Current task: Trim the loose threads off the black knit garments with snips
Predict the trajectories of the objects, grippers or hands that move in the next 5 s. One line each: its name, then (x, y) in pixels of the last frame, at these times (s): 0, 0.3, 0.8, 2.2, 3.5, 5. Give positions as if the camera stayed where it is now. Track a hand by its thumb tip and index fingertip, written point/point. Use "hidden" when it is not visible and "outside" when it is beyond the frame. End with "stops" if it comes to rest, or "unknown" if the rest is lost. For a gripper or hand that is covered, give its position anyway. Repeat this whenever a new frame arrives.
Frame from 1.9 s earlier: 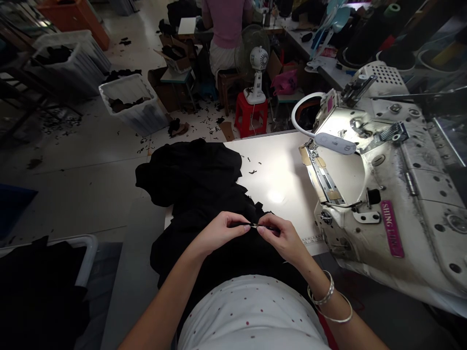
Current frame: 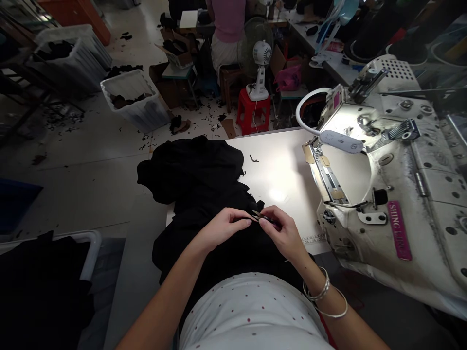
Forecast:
small thread snips: (264, 218) (272, 220) (273, 220) (257, 219) (277, 220) (272, 217)
left hand: (254, 222)/(261, 226) (250, 226)/(251, 220) (255, 221)/(249, 221) (252, 214)/(254, 223) (237, 206)/(236, 212) (259, 216)/(259, 217)
right hand: (258, 222)/(259, 221) (257, 223)/(266, 230) (259, 220)/(267, 230) (259, 218)/(260, 226) (265, 221)/(275, 231) (256, 222)/(260, 218)

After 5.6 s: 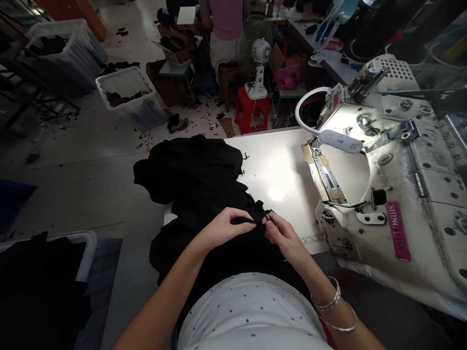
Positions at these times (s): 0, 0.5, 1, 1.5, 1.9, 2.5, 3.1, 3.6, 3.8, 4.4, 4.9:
small thread snips: (269, 218) (286, 215) (306, 180) (298, 236) (226, 220) (275, 230) (207, 225) (215, 241) (215, 237) (213, 245) (220, 241)
black knit garment: (225, 243) (229, 241) (212, 243) (216, 245) (210, 254) (217, 251) (206, 254) (207, 258) (205, 262) (205, 270) (207, 274)
left hand: (258, 225)/(260, 230) (236, 222)/(236, 205) (156, 223)/(163, 218) (194, 291)/(205, 283) (185, 243)/(190, 238) (183, 245)/(188, 233) (191, 230)/(193, 219) (196, 250)/(206, 245) (193, 249)/(194, 250) (199, 249)/(203, 254) (202, 251)/(194, 250)
right hand: (265, 221)/(264, 229) (272, 217)/(276, 222) (291, 185)/(294, 188) (288, 237)/(292, 238) (219, 225)/(228, 226) (262, 229)/(269, 230) (198, 233)/(200, 232) (201, 252)/(210, 251) (199, 251)/(208, 248) (198, 261)/(204, 251) (205, 259)/(204, 236)

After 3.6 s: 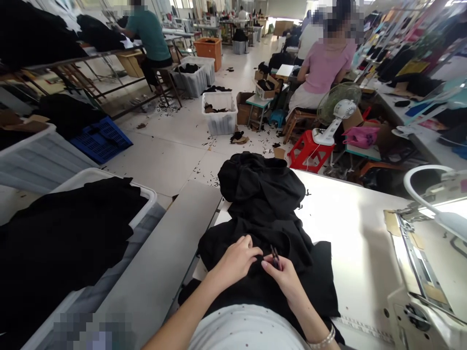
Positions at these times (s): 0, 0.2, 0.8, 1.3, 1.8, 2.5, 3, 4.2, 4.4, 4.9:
small thread snips: (276, 258) (282, 254) (283, 261) (294, 261) (290, 261) (296, 259) (290, 256) (282, 263) stops
black knit garment: (263, 270) (268, 275) (264, 292) (267, 308) (265, 302) (255, 304) (243, 302) (265, 281) (264, 282) (268, 278)
left hand: (255, 256)/(263, 255) (259, 253)/(259, 255) (269, 256)/(264, 263) (274, 261)/(261, 254) (273, 258)/(261, 248) (275, 262)/(270, 255) (275, 262)/(266, 250) (270, 258)/(254, 247) stops
right hand: (262, 260)/(265, 264) (267, 259)/(268, 260) (267, 268)/(266, 261) (275, 270)/(273, 246) (272, 267)/(271, 241) (281, 261)/(280, 256) (274, 252)/(276, 255) (281, 265)/(282, 268) (280, 264)/(280, 268) (280, 262)/(279, 265)

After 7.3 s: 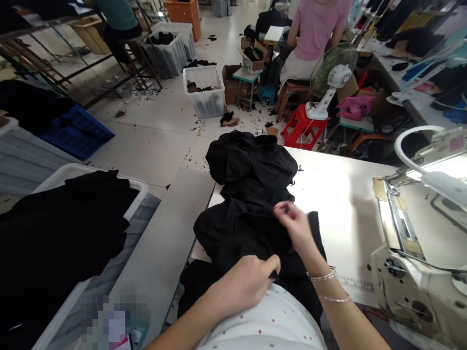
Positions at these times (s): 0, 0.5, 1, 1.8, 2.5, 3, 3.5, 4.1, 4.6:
small thread snips: (285, 209) (299, 207) (262, 226) (371, 205) (265, 218) (260, 232) (262, 230) (266, 226) (267, 236)
black knit garment: (252, 241) (165, 236) (80, 232) stops
black knit garment: hidden hidden (245, 230) (275, 193) (261, 228) (259, 234) (258, 237) (257, 238) (255, 241)
right hand: (275, 208)/(270, 209) (290, 204)/(284, 204) (256, 229)/(259, 215) (349, 199)/(352, 200) (262, 215)/(258, 221) (256, 236)/(252, 240) (250, 238)/(248, 236) (257, 227)/(249, 229) (272, 239)/(267, 239)

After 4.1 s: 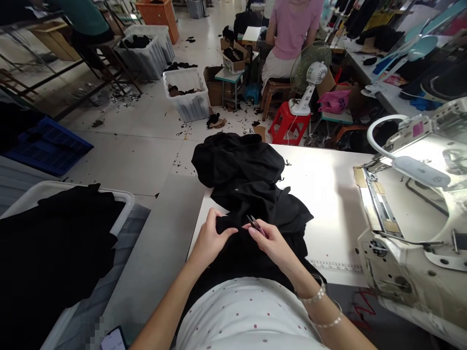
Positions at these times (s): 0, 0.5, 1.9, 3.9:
small thread snips: (256, 226) (257, 235) (259, 240) (255, 223)
black knit garment: (250, 238) (247, 241) (248, 245) (44, 262)
left hand: (234, 226)/(221, 221) (240, 235)/(224, 233) (239, 240)/(221, 240) unknown
right hand: (248, 227)/(240, 230) (261, 237)/(257, 238) (262, 241)/(258, 242) (248, 222)/(255, 225)

